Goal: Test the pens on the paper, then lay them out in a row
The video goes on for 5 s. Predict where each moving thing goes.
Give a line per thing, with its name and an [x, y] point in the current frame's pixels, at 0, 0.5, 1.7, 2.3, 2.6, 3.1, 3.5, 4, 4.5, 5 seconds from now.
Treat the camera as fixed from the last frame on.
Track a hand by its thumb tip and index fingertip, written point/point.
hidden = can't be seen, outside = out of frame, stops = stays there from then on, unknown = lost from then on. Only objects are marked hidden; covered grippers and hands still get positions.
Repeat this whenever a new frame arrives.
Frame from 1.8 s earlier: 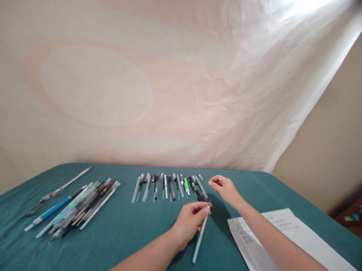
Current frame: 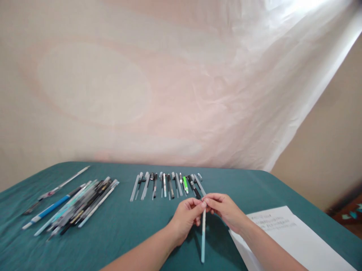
light blue and white pen: [204, 232] [204, 239] [205, 221] [212, 183] [208, 184] stops
thin ink refill: hidden [212, 175] [206, 187] [206, 187] [206, 187] hidden hidden hidden hidden hidden
left hand: [206, 203]/[205, 210] [210, 209]/[207, 215] [197, 195]/[199, 202] [194, 194]/[197, 196] [196, 195]/[200, 199] [199, 198]/[203, 204] [200, 199]/[203, 205] [202, 217]/[204, 224] [100, 199]/[101, 197] [100, 197]/[98, 196]
right hand: [205, 200]/[203, 203] [216, 161]/[214, 164] [206, 202]/[209, 212] [211, 182]/[213, 187] [207, 181]/[211, 186] [209, 187]/[211, 190] [211, 192]/[213, 194] [213, 190]/[217, 199] stops

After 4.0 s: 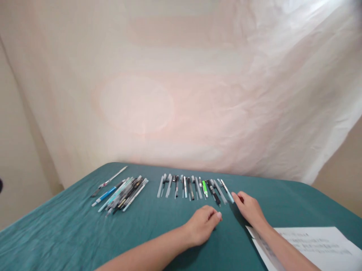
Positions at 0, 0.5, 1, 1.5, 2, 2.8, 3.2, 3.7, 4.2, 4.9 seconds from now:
black and gold pen: hidden hidden hidden [184, 202] [218, 220] stops
black pen cap: hidden hidden hidden [195, 184] [222, 200] [222, 201] [224, 200] [238, 186] [228, 183] [226, 181]
left hand: [222, 216]/[224, 223] [139, 190]/[139, 188] [138, 189]/[137, 188] [193, 189]/[193, 192] [222, 206]/[226, 208] [224, 206]/[226, 213] [225, 205]/[227, 213] [223, 206]/[230, 212] [225, 208]/[231, 212] [222, 204]/[227, 208]
right hand: [235, 194]/[239, 205] [234, 198]/[239, 208] [234, 197]/[238, 206] [236, 194]/[238, 203] [236, 192]/[239, 203] [223, 200]/[226, 209] [224, 199]/[226, 210] [233, 185]/[231, 188] [228, 180]/[230, 182] [230, 188]/[228, 195]

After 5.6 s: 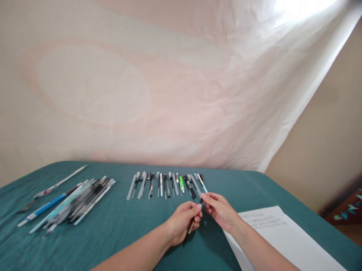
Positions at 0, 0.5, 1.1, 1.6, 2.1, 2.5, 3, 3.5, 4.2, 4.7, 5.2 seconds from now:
small gold pen tip: [203, 196] [203, 194] [202, 194] [203, 195] [204, 194] [208, 187] [205, 183] [204, 183] [204, 183] [205, 182] hidden
right hand: [203, 195]/[203, 199] [206, 195]/[201, 192] [206, 193]/[200, 193] [205, 195]/[199, 195] [206, 194]/[203, 199] [213, 187]/[208, 186] [206, 182]/[208, 184] [204, 182]/[207, 185] [205, 182]/[207, 184] [205, 182]/[208, 185] [203, 191]/[201, 195]

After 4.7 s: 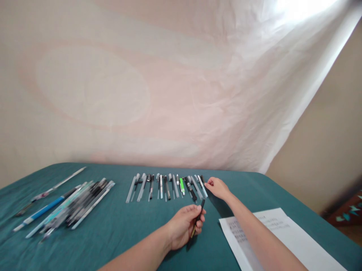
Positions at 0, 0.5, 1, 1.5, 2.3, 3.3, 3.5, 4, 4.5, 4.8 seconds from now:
black and gold pen: [197, 221] [194, 219] [196, 220] [196, 220] [194, 212] [211, 187] stops
thin dark ink refill: hidden [201, 196] [205, 191] [213, 189] [206, 187] hidden hidden hidden hidden hidden
left hand: [201, 206]/[204, 213] [198, 203]/[202, 209] [200, 205]/[203, 212] [201, 206]/[202, 213] [195, 198]/[199, 202] [185, 192]/[198, 204] [186, 193]/[198, 204] [185, 193]/[199, 207] [168, 189]/[167, 191] [111, 186]/[109, 184]
right hand: [206, 184]/[209, 187] [204, 193]/[201, 197] [210, 177]/[207, 180] [205, 175]/[207, 180] [204, 201]/[204, 206] [209, 187]/[211, 190] [209, 187]/[211, 190] [210, 192]/[210, 192] [201, 221]/[199, 222] [200, 222]/[199, 224]

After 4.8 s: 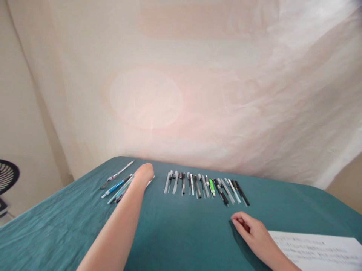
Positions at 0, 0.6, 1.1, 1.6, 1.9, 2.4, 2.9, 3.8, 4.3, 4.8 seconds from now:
translucent gray pen: hidden hidden [150, 178] [191, 179] [223, 220] [229, 233] [231, 229] [228, 231] stops
translucent pen cap: hidden hidden [155, 164] [193, 158] [235, 203] [242, 213] [244, 214] [253, 197] [243, 181] [242, 181]
left hand: [154, 175]/[153, 173] [152, 178]/[149, 175] [156, 169]/[152, 172] [193, 162]/[195, 168] [239, 204]/[235, 212] [245, 211]/[243, 222] [246, 214]/[244, 224] [242, 216]/[246, 221] [244, 219]/[249, 223] [244, 219]/[248, 222]
right hand: [234, 222]/[233, 224] [234, 222]/[232, 224] [235, 221]/[234, 223] [236, 220]/[233, 223] [240, 210]/[236, 213] [242, 207]/[241, 215] [242, 209]/[247, 221] [256, 194]/[250, 195] [241, 179]/[242, 181] [242, 178]/[241, 180]

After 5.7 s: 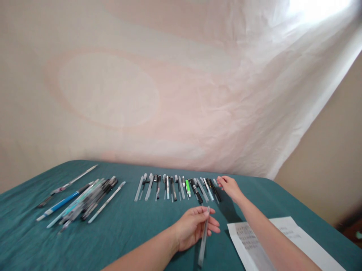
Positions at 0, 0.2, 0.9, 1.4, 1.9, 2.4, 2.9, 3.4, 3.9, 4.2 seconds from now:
translucent gray pen: [205, 236] [205, 215] [204, 206] stops
left hand: [210, 210]/[214, 212] [197, 197]/[198, 197] [202, 201]/[201, 198] [203, 202]/[202, 200] [202, 202]/[200, 203] stops
right hand: [218, 177]/[217, 181] [218, 191]/[214, 203] [218, 217]/[216, 229] [219, 217]/[215, 227] [218, 218]/[215, 225] [218, 218]/[215, 226] [217, 220]/[216, 222] [217, 220]/[217, 223] [217, 220]/[216, 224] [220, 220]/[218, 222]

